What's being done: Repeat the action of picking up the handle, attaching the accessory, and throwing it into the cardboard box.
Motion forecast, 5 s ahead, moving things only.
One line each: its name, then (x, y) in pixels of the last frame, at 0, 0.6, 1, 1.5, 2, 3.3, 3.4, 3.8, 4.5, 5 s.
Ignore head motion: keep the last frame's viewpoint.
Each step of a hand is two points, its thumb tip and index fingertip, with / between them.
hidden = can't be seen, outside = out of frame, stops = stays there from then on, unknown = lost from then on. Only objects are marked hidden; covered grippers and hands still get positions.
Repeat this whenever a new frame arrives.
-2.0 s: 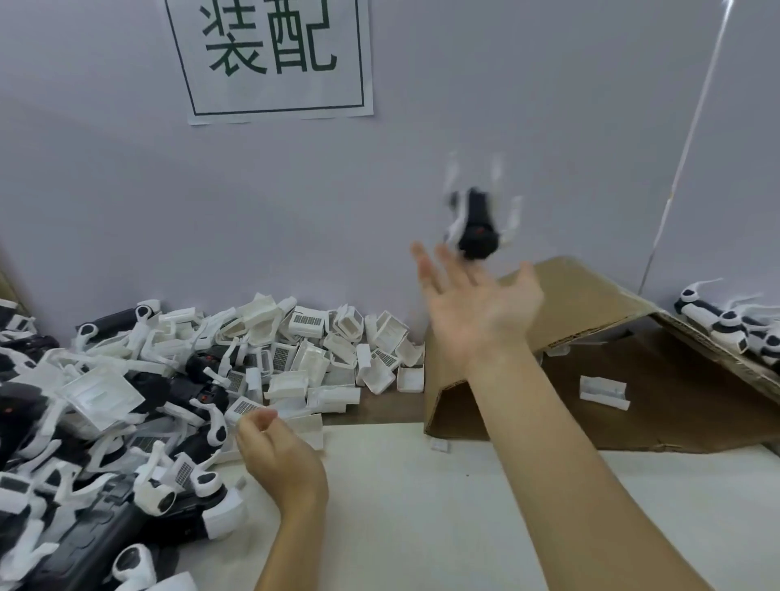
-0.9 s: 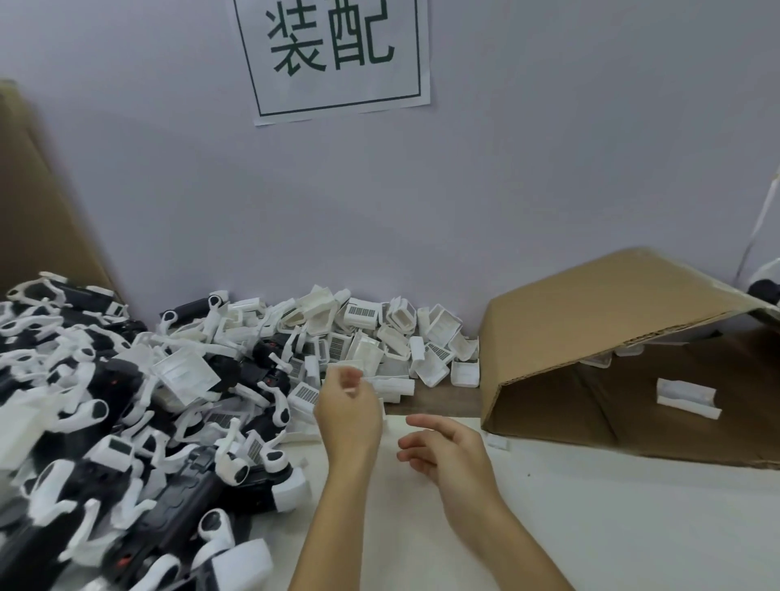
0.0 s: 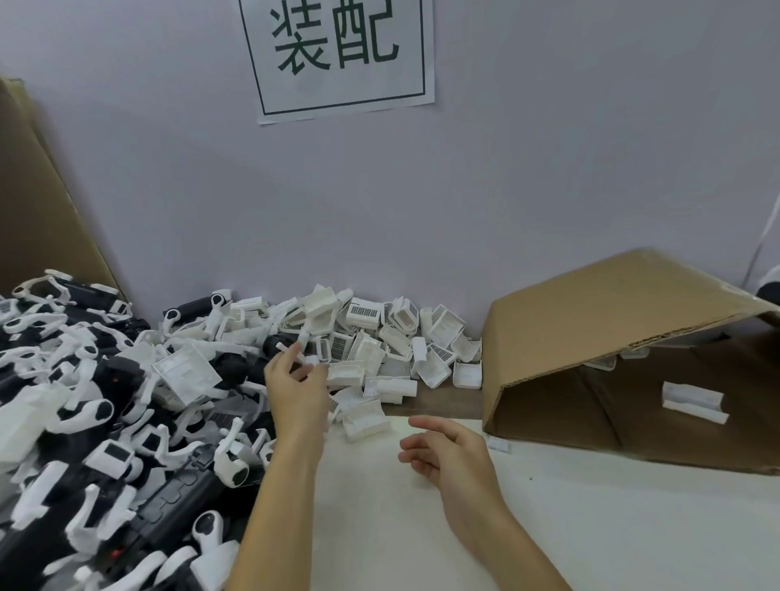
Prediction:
black and white toy robot dog body: (284, 349) (363, 342) (455, 392) (434, 390) (422, 393) (464, 409) (454, 398) (385, 380) (409, 383) (408, 385)
left hand: (319, 364)/(300, 340) (321, 331)/(308, 322) (410, 368)/(412, 355) (443, 369)/(447, 378) (417, 369)/(432, 393) (459, 433)/(479, 396) (456, 418)/(461, 381) (362, 370)/(396, 366) (408, 383)/(422, 375) (389, 382)/(419, 381)
right hand: (426, 442)/(405, 424) (428, 440)/(405, 425) (446, 390)/(415, 392) (407, 432)/(444, 368) (404, 436)/(432, 407) (431, 409)/(473, 374) (422, 405)/(481, 358) (460, 406)/(454, 382) (404, 425)/(440, 391) (422, 418)/(421, 393)

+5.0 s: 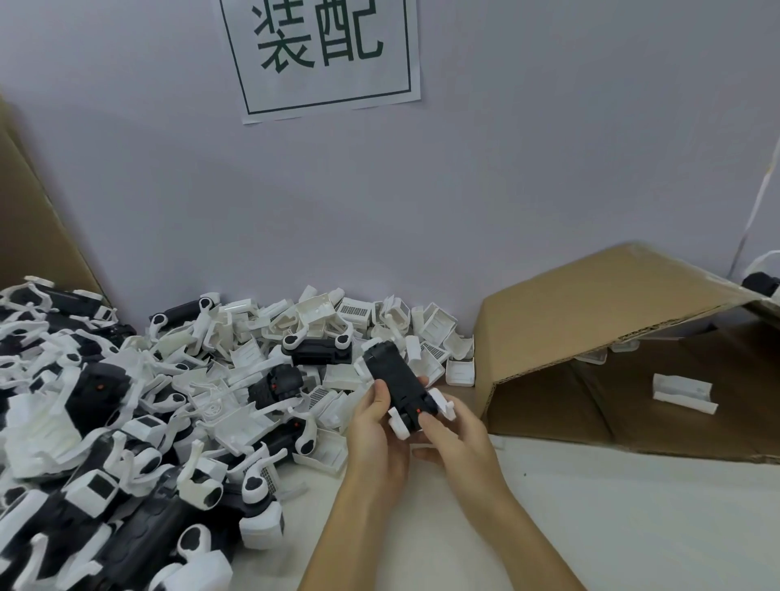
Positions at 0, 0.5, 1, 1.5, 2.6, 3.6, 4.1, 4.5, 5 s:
black and white toy robot dog body: (400, 384) (410, 387) (412, 383) (408, 387) (337, 367) (404, 388) (420, 390) stops
white plastic cover with grid pattern: hidden hidden hidden hidden (400, 424) (446, 412) (448, 397) (433, 395) (429, 395)
left hand: (380, 382)/(411, 379) (400, 384)/(424, 381) (402, 380)/(423, 382) (396, 382)/(422, 385) (362, 354)/(350, 358) (410, 386)/(409, 370) (426, 382)/(438, 372) (428, 380)/(436, 366) (432, 378)/(436, 366)
right hand: (415, 417)/(413, 391) (419, 421)/(413, 394) (425, 416)/(416, 393) (422, 424)/(410, 398) (399, 439)/(398, 436) (457, 398)/(441, 380) (425, 400)/(452, 372) (418, 404)/(439, 366) (412, 411)/(440, 365)

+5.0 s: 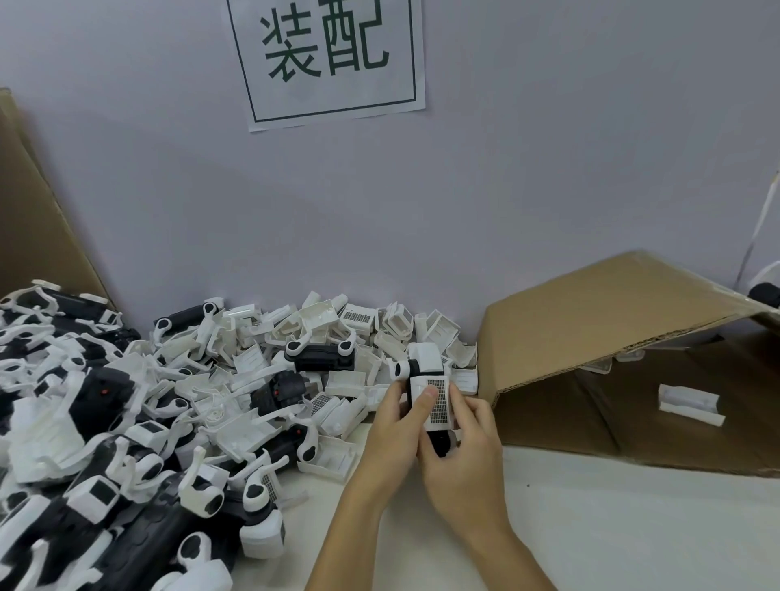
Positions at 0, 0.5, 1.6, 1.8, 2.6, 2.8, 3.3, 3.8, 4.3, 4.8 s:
left hand: (435, 387)/(439, 374) (429, 388)/(436, 378) (437, 392)/(444, 384) (418, 380)/(442, 379) (417, 383)/(446, 388) (414, 385)/(442, 388) (435, 386)/(449, 379) (418, 378)/(449, 400) (424, 374)/(452, 387) (404, 372)/(439, 384)
right hand: (414, 419)/(443, 373) (415, 419)/(424, 384) (435, 407)/(422, 397) (424, 407)/(424, 407) (428, 409)/(430, 394) (427, 409)/(426, 396) (423, 412)/(431, 390) (440, 393)/(410, 408) (438, 392)/(411, 411) (409, 409)/(405, 391)

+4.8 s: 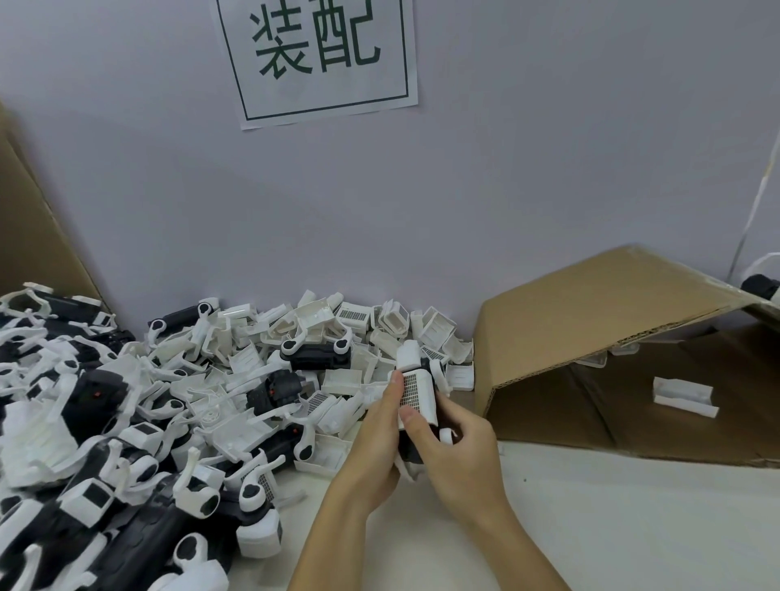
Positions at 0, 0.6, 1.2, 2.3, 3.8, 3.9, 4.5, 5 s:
black and white toy robot dog body: (417, 402) (416, 394) (367, 383) (417, 399) (432, 407) (430, 408) (437, 402) (430, 398)
white plastic cover with grid pattern: (417, 397) (418, 394) (445, 419) (442, 402) (434, 409) (430, 412) (435, 406) (431, 398)
left hand: (399, 369)/(434, 380) (423, 372)/(440, 379) (326, 365)/(370, 366) (395, 364)/(425, 370) (433, 387)/(447, 388) (432, 385)/(444, 386) (425, 374)/(446, 394) (423, 401)/(440, 382)
right hand: (404, 406)/(401, 388) (423, 399)/(430, 375) (422, 411)/(431, 418) (423, 393)/(440, 383) (448, 385)/(426, 400) (447, 381)/(423, 398) (445, 377)/(426, 394) (438, 395)/(432, 382)

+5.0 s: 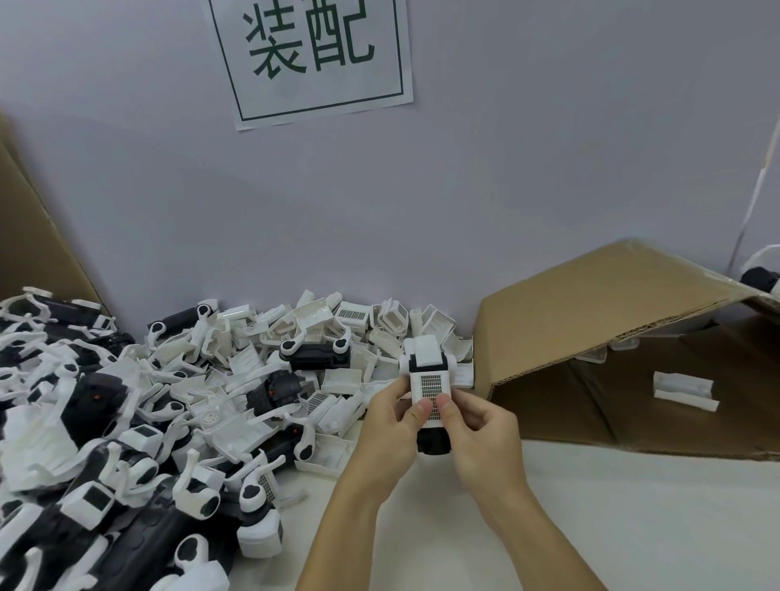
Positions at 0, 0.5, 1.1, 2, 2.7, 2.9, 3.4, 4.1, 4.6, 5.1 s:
black and white toy robot dog body: (429, 396) (426, 393) (429, 394) (427, 376) (413, 413) (427, 404) outside hidden hidden hidden
white plastic cover with grid pattern: (430, 396) (428, 391) (431, 394) (434, 364) (420, 395) hidden hidden hidden hidden hidden
black and white toy robot dog body: (273, 391) (273, 391) (273, 391) (273, 391) (273, 391) (273, 391) (273, 391) (273, 387) (273, 383) (415, 352)
left hand: (422, 400)/(438, 380) (436, 410)/(437, 384) (424, 380)/(431, 380) (405, 345)/(393, 345) (387, 368)/(382, 381) (346, 383)/(364, 379) (364, 394)/(382, 391) (320, 360)/(309, 340) (297, 376)/(279, 362) (411, 387)/(386, 354)
right hand: (437, 392)/(430, 380) (440, 395)/(431, 380) (439, 387)/(427, 387) (453, 380)/(435, 388) (423, 406)/(407, 428) (434, 389)/(410, 401) (484, 367)/(459, 370) (440, 446)/(414, 449) (439, 445)/(415, 448) (444, 411)/(425, 402)

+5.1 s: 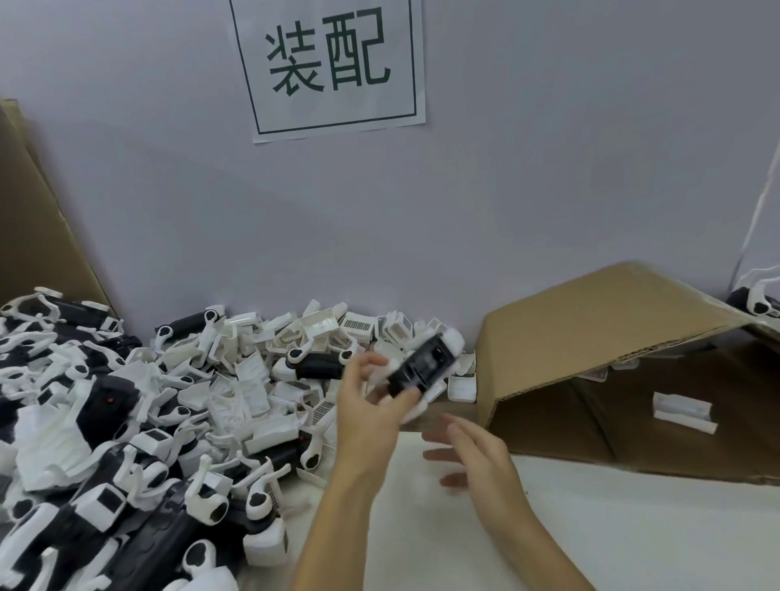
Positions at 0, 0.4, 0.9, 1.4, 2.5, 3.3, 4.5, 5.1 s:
black and white toy robot dog body: (422, 366) (451, 391) (440, 392) (450, 402) (448, 433) (390, 384) (418, 401) (421, 404)
left hand: (416, 400)/(394, 367) (439, 410)/(438, 418) (429, 378)/(448, 393) (460, 398)/(460, 392) (432, 446)/(441, 438) (374, 371)/(398, 373) (399, 386)/(423, 382) (405, 386)/(429, 381)
right hand: (448, 425)/(429, 415) (427, 427)/(441, 388) (418, 446)/(452, 384) (424, 447)/(445, 408) (431, 417)/(464, 385) (458, 419)/(465, 388) (420, 434)/(414, 431) (428, 444)/(420, 426)

